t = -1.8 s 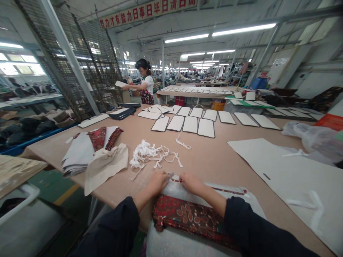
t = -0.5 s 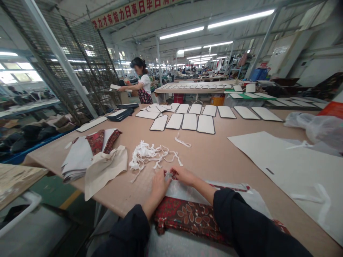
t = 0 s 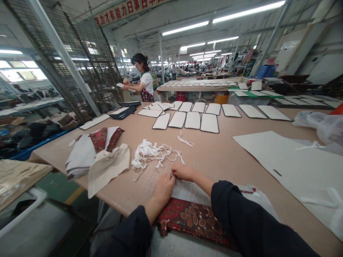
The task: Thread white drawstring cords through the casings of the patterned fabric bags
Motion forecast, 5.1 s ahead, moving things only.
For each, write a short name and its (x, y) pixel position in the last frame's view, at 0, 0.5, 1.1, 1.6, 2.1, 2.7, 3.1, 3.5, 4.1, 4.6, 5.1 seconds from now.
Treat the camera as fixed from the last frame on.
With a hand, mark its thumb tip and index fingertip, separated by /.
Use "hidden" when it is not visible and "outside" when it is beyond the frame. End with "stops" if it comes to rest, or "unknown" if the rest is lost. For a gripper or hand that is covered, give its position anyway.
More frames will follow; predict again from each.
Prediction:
brown floral fabric piece with white backing: (193, 193) (193, 193) (202, 196) (210, 195) (208, 222) (218, 224) stops
white drawstring strip: hidden hidden hidden hidden hidden (204, 147) (215, 159) (218, 168) (211, 184) stops
left hand: (172, 181)/(174, 180) (173, 181)/(175, 180) (173, 179)/(175, 180) (191, 183)/(192, 181) (194, 230)/(191, 228) (157, 155)/(159, 153) (210, 153)/(211, 149) (194, 168)/(191, 171) (172, 178)/(175, 179) (171, 178)/(173, 175) (176, 180)/(177, 181)
right hand: (175, 175)/(174, 177) (175, 174)/(173, 174) (188, 179)/(187, 181) (223, 190)/(221, 190) (193, 169)/(191, 171) (224, 147)/(226, 148) (221, 155)/(218, 158) (249, 169)/(245, 168) (253, 192)/(250, 194) (253, 193)/(250, 194) (253, 188)/(251, 190)

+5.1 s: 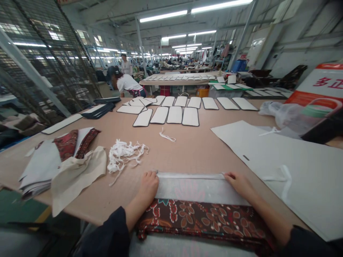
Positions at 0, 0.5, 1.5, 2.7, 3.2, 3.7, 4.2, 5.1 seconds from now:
red-flower fabric piece with white backing: (194, 189) (194, 189) (194, 189) (191, 187) (205, 186) (192, 181) stops
white drawstring strip: (190, 176) (193, 176) (203, 176) (192, 176) (185, 173) stops
left hand: (155, 180)/(157, 181) (159, 183)/(170, 176) (189, 182)/(194, 178) (161, 176)/(162, 179) (225, 177)/(222, 171) (225, 177)/(223, 177) stops
right hand: (226, 176)/(225, 178) (226, 177)/(224, 178) (231, 177)/(227, 175) (235, 183)/(231, 184) (233, 178)/(233, 175) (230, 175)/(228, 173) (230, 172)/(228, 173) (228, 170)/(226, 170)

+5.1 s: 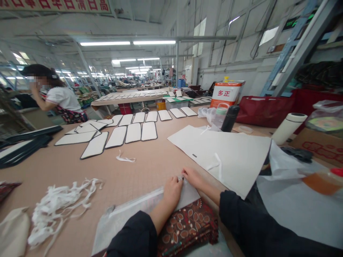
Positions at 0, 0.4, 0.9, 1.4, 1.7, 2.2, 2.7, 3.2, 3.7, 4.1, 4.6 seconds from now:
red-flower fabric piece with white backing: (155, 201) (153, 203) (164, 204) (147, 216) (152, 211) (147, 216) (141, 222) (140, 223) stops
left hand: (180, 184)/(181, 182) (177, 187)/(177, 187) (144, 205)/(146, 205) (111, 223)/(113, 225) (105, 226)/(110, 221) (105, 228)/(107, 229) (103, 228)/(107, 224) (106, 224)/(105, 227) (105, 226)/(101, 222) (105, 226)/(103, 224) (106, 228)/(110, 223)
right hand: (184, 174)/(182, 175) (183, 183)/(179, 185) unknown

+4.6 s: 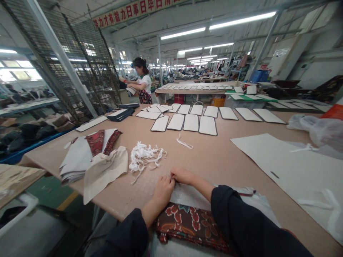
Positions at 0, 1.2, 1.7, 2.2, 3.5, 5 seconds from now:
red-flower fabric piece with white backing: (193, 196) (206, 198) (218, 230) stops
patterned fabric piece with white backing: hidden hidden (199, 196) (212, 200) (209, 197) (209, 197)
white drawstring strip: (184, 143) (184, 143) (184, 143) (184, 143) (181, 142) (209, 191)
left hand: (172, 184)/(174, 182) (186, 185)/(187, 182) (194, 235)/(196, 235) (201, 192)/(201, 189) (177, 182)/(178, 180) (177, 182)/(173, 183)
right hand: (174, 178)/(172, 179) (216, 190)/(215, 190) (214, 189)/(210, 189) (212, 193)/(209, 190) (186, 147)/(184, 147) (248, 195)/(244, 196)

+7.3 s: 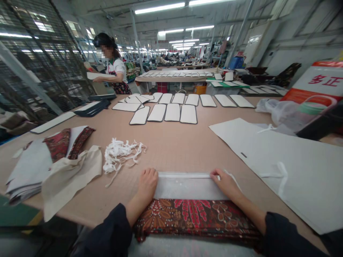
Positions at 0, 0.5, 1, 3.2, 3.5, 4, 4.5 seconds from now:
patterned fabric piece with white backing: (188, 188) (188, 188) (188, 188) (188, 188) (188, 188) (205, 186) (214, 187)
white drawstring strip: (184, 176) (188, 174) (191, 174) (193, 177) (194, 178) (203, 175) (184, 174)
left hand: (155, 177)/(156, 177) (158, 182)/(169, 174) (161, 180)/(171, 175) (183, 188)/(186, 180) (155, 187)/(160, 180) (192, 177)/(195, 175) (223, 173)/(222, 172)
right hand: (213, 175)/(212, 177) (214, 175)/(212, 176) (222, 175)/(219, 174) (234, 185)/(227, 186) (234, 187)/(225, 185) (236, 180)/(235, 183) (231, 174)/(228, 165)

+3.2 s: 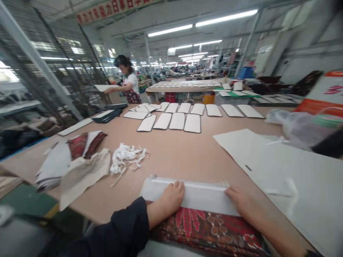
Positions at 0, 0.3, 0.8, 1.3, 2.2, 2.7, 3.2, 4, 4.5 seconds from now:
patterned fabric piece with white backing: (198, 198) (198, 198) (203, 195) (214, 197) (192, 188) (191, 187) (215, 197) (186, 195) (183, 196)
white drawstring strip: (190, 185) (191, 186) (199, 183) (181, 181) (181, 181) (180, 181) (181, 181) hidden hidden
left hand: (179, 195)/(183, 188) (153, 192)/(158, 186) (188, 184)/(192, 184) (221, 183)/(220, 182) (223, 188)/(225, 185) (222, 188)/(224, 185) (214, 184)/(215, 185) (158, 184)/(160, 186) (152, 186)/(152, 187)
right hand: (232, 197)/(224, 198) (233, 199)/(223, 197) (234, 191)/(233, 195) (229, 185)/(226, 176) (228, 181)/(226, 182) (225, 178)/(225, 179) (227, 186)/(219, 185) (226, 194)/(219, 195) (159, 185)/(157, 187)

